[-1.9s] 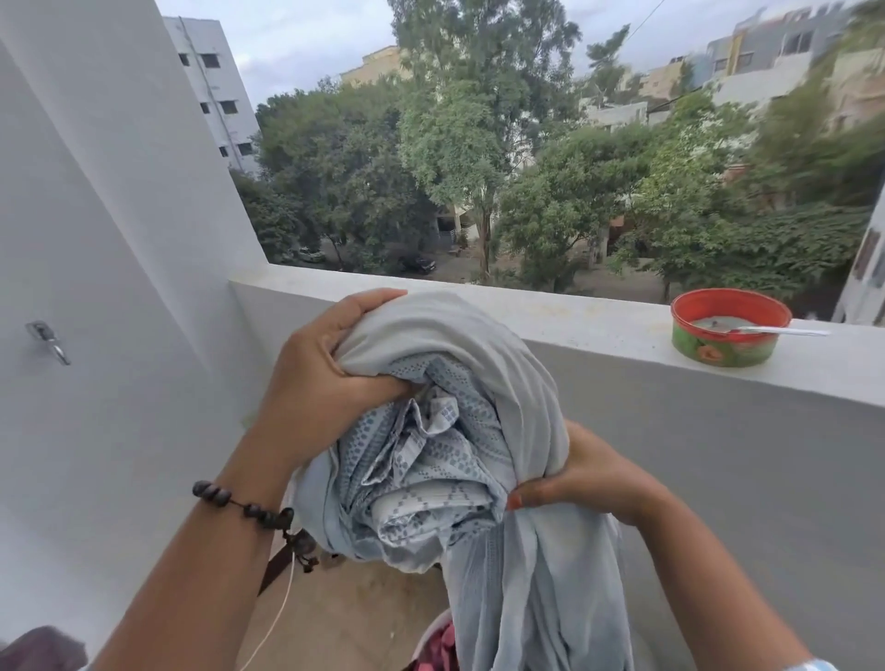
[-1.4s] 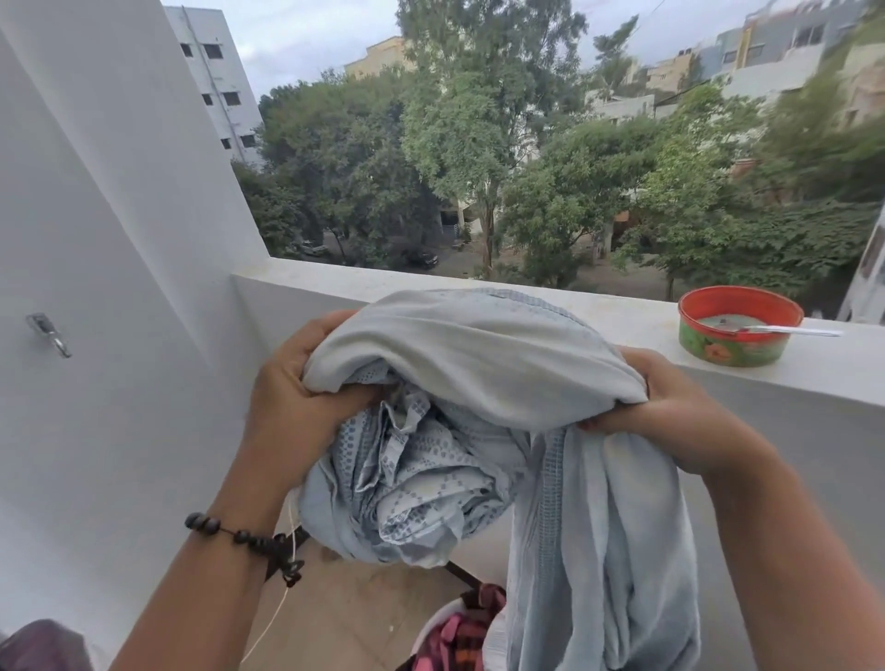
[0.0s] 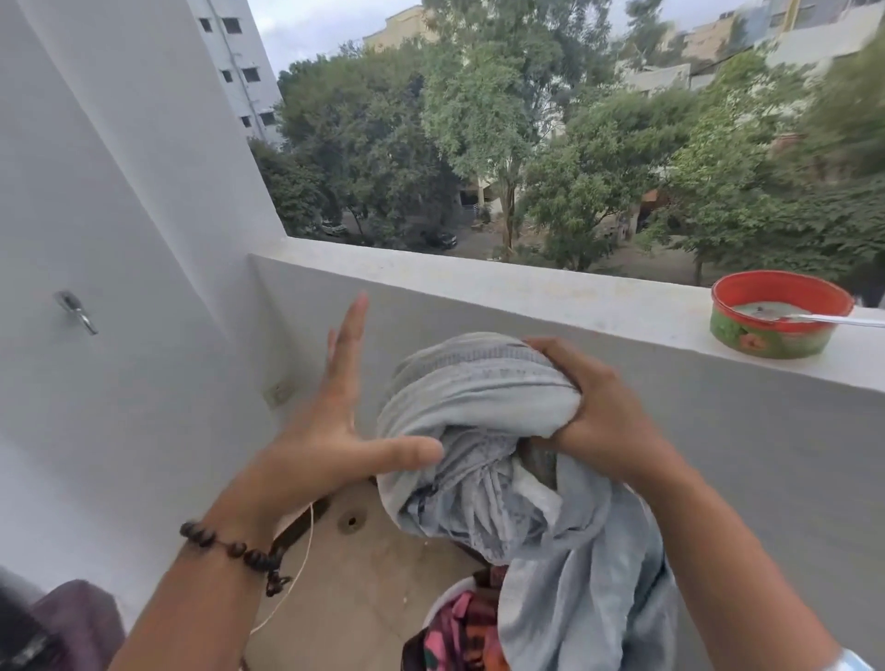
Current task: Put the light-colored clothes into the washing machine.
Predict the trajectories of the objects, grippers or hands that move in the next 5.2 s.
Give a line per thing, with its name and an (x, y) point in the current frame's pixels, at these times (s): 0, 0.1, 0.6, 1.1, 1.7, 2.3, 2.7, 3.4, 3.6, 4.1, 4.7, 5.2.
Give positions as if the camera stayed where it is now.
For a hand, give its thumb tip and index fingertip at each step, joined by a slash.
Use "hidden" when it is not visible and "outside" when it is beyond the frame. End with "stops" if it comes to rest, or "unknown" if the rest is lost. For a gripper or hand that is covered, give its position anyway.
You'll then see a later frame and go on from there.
light grey patterned sheet: (505, 463) (502, 501) (446, 428) (328, 424) outside outside outside outside outside outside outside outside
left hand: (447, 466)/(373, 293) (491, 506)/(442, 308) (421, 363)/(336, 236) (216, 381)/(149, 282) outside outside unknown
right hand: (518, 432)/(506, 347) (491, 448)/(466, 362) (532, 486)/(502, 353) (413, 392)/(408, 324) outside/(66, 438) outside outside outside outside outside outside outside

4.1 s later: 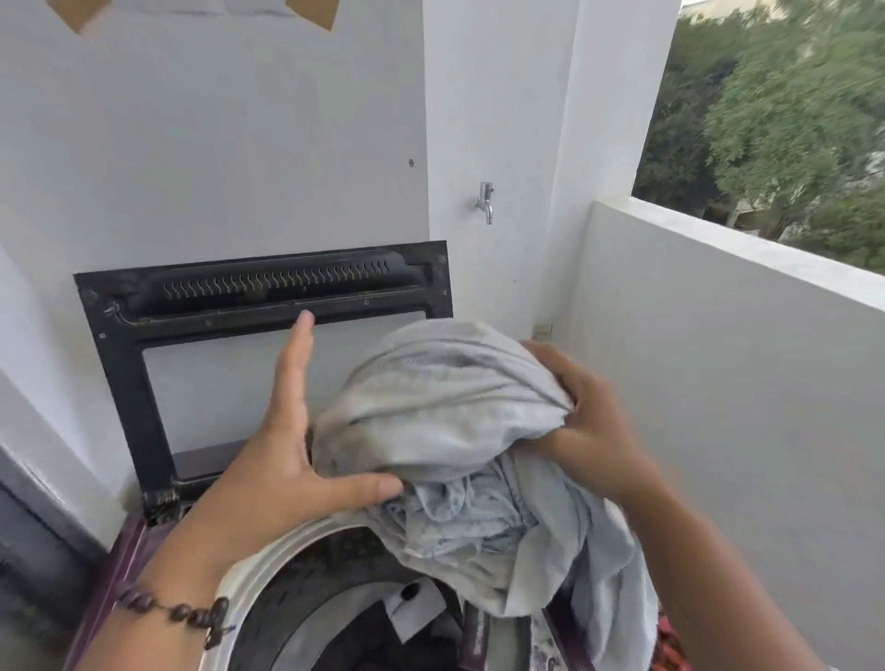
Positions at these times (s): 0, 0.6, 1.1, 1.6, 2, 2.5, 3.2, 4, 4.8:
light grey patterned sheet: (463, 463) (438, 466) (447, 439) (438, 494) (375, 457) (349, 498) (367, 654) (335, 608) (345, 601)
left hand: (406, 505)/(312, 313) (382, 416)/(339, 324) (383, 487)/(309, 350) (416, 488)/(375, 389) (274, 417)/(218, 350) (240, 470)/(219, 446) (323, 636)/outside (310, 613)/(281, 625) (362, 626)/(338, 564)
right hand: (506, 427)/(498, 351) (530, 528)/(507, 376) (522, 423)/(526, 341) (448, 458)/(419, 350) (517, 491)/(503, 356) (443, 463)/(425, 449) (385, 601)/(407, 566) (357, 597)/(375, 575) (377, 626)/(379, 560)

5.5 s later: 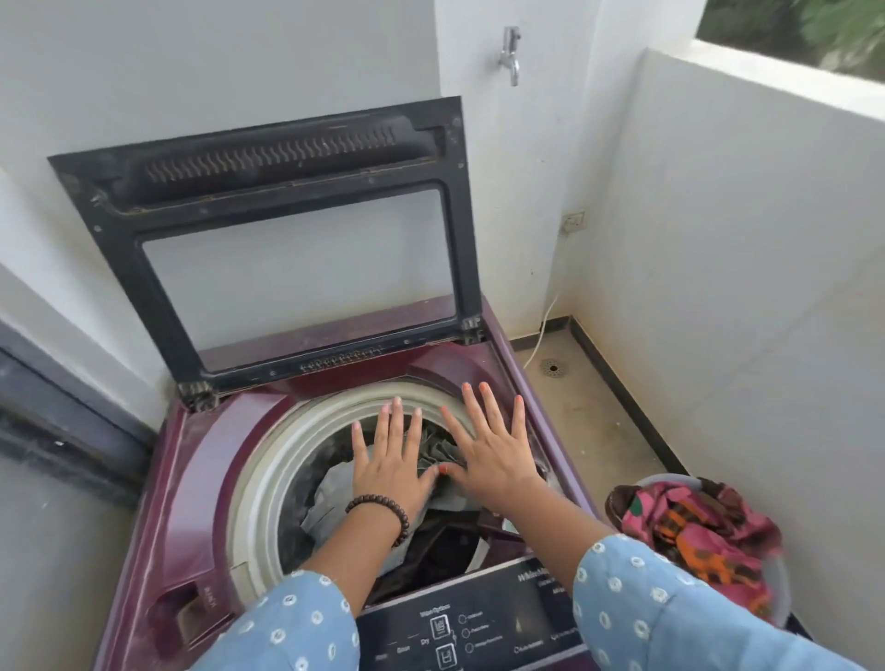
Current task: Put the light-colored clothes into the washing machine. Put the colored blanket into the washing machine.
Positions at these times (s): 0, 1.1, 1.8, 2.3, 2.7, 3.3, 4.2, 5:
brown, pink and orange blanket: (698, 540) (698, 540) (698, 540) (698, 540) (698, 540) (790, 512) outside outside
left hand: (439, 453)/(410, 406) (627, 415)/(630, 375) (768, 526)/(743, 473) (748, 575)/(734, 529) (743, 599)/(728, 558) (765, 554)/(744, 559) outside outside
right hand: (437, 458)/(443, 399) (675, 442)/(693, 402) (765, 522)/(770, 505) (740, 578)/(757, 564) (732, 610)/(747, 602) (770, 563)/(759, 551) outside outside

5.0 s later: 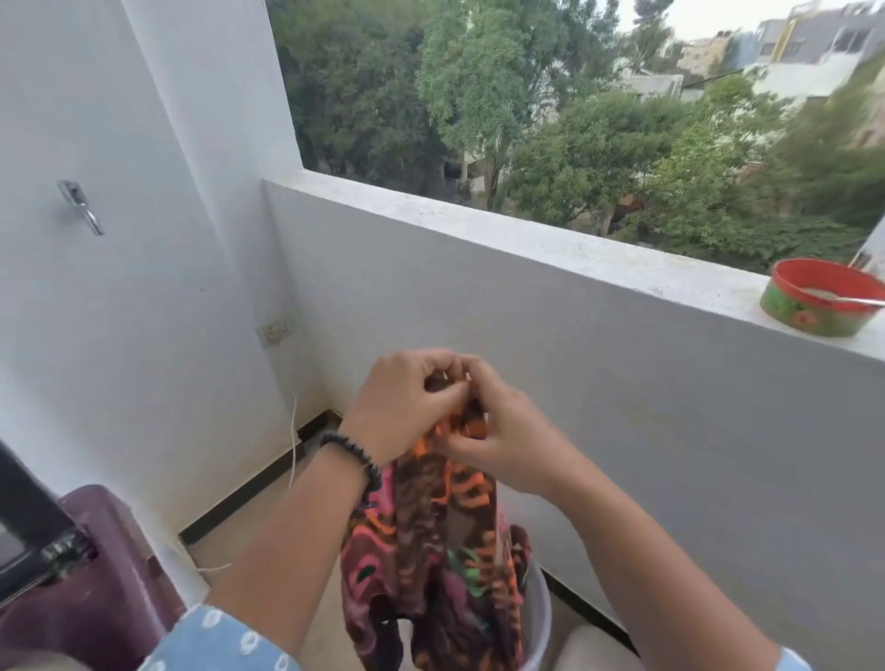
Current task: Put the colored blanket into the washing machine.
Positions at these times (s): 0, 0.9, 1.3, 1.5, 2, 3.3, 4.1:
brown, pink and orange blanket: (436, 533) (453, 505) (439, 525) (455, 485) (459, 538) (489, 518) (473, 526)
left hand: (475, 384)/(457, 397) (377, 431)/(381, 444) (411, 408)/(419, 395) (401, 456)/(403, 461) (438, 403)/(441, 397) (466, 443)/(468, 415) (474, 387)/(482, 370)
right hand: (440, 432)/(435, 382) (474, 384)/(459, 361) (438, 395)/(428, 406) (466, 332)/(439, 349) (434, 432)/(438, 354) (472, 360)/(454, 372) (443, 393)/(453, 362)

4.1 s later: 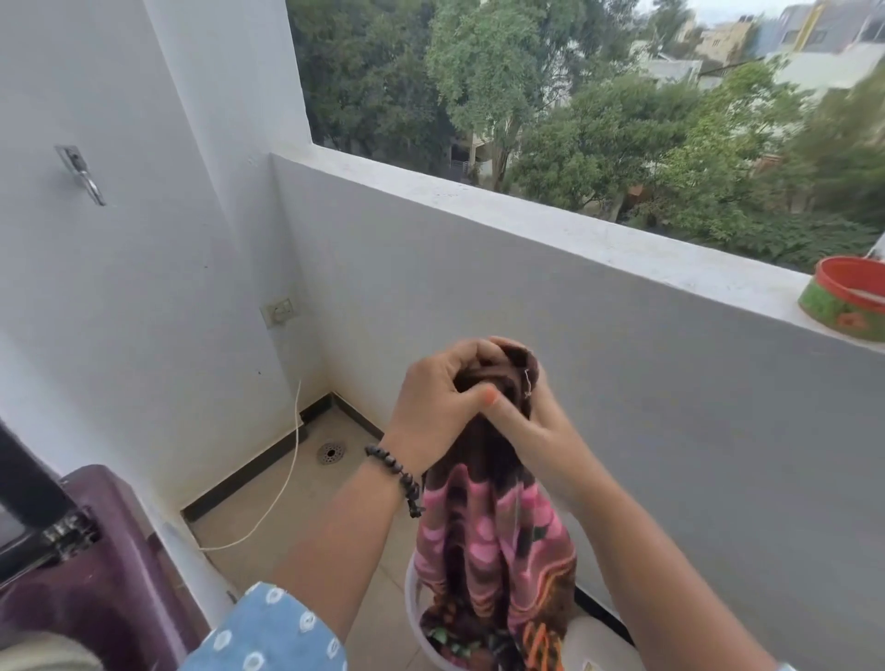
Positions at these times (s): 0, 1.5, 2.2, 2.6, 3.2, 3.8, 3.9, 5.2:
brown, pink and orange blanket: (492, 526) (523, 513) (565, 485) (495, 527) (570, 472) (479, 529) (490, 521) (488, 487)
left hand: (502, 383)/(512, 365) (513, 436)/(506, 410) (431, 389)/(422, 390) (511, 362)/(499, 346) (465, 465)/(478, 460) (502, 391)/(487, 357) (504, 422)/(482, 392) (481, 349)/(458, 304)
right hand: (470, 389)/(479, 355) (515, 392)/(511, 352) (692, 324)/(698, 307) (481, 420)/(488, 344) (614, 343)/(636, 269) (482, 445)/(487, 378) (498, 426)/(504, 388) (459, 500)/(531, 330)

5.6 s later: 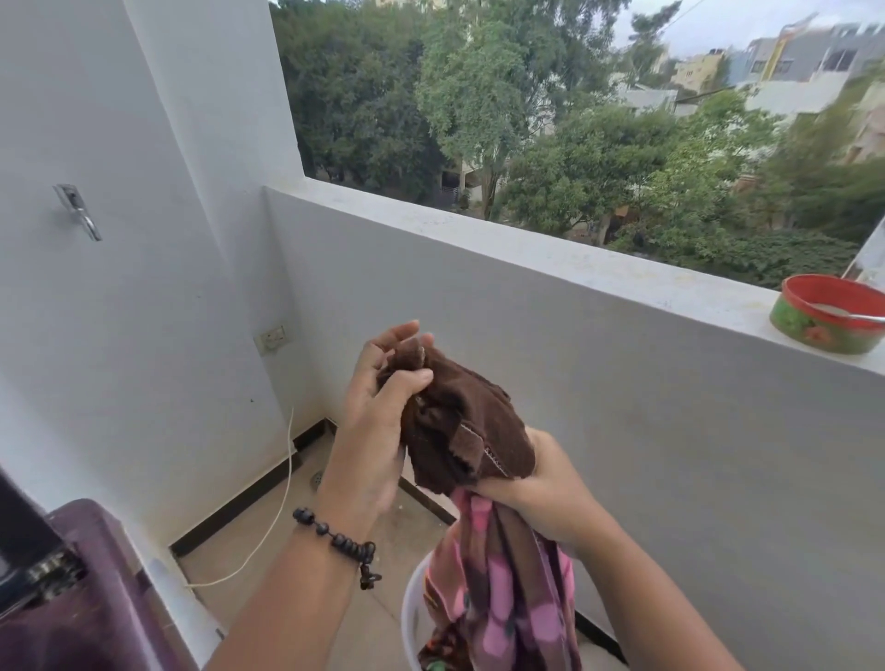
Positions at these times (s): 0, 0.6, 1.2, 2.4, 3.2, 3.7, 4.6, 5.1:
brown, pink and orange blanket: (487, 505) (499, 543) (491, 461) (505, 502) (481, 435) (498, 489) (488, 434) (490, 477)
left hand: (437, 372)/(424, 329) (477, 503)/(505, 374) (449, 394)/(439, 345) (498, 465)/(457, 295) (450, 408)/(396, 343) (486, 468)/(466, 311) (456, 472)/(367, 318) (499, 460)/(469, 309)
right hand: (467, 485)/(473, 460) (486, 511)/(466, 410) (490, 427)/(494, 382) (484, 443)/(461, 351) (493, 443)/(506, 374) (484, 455)/(463, 383) (510, 445)/(532, 356) (488, 463)/(484, 354)

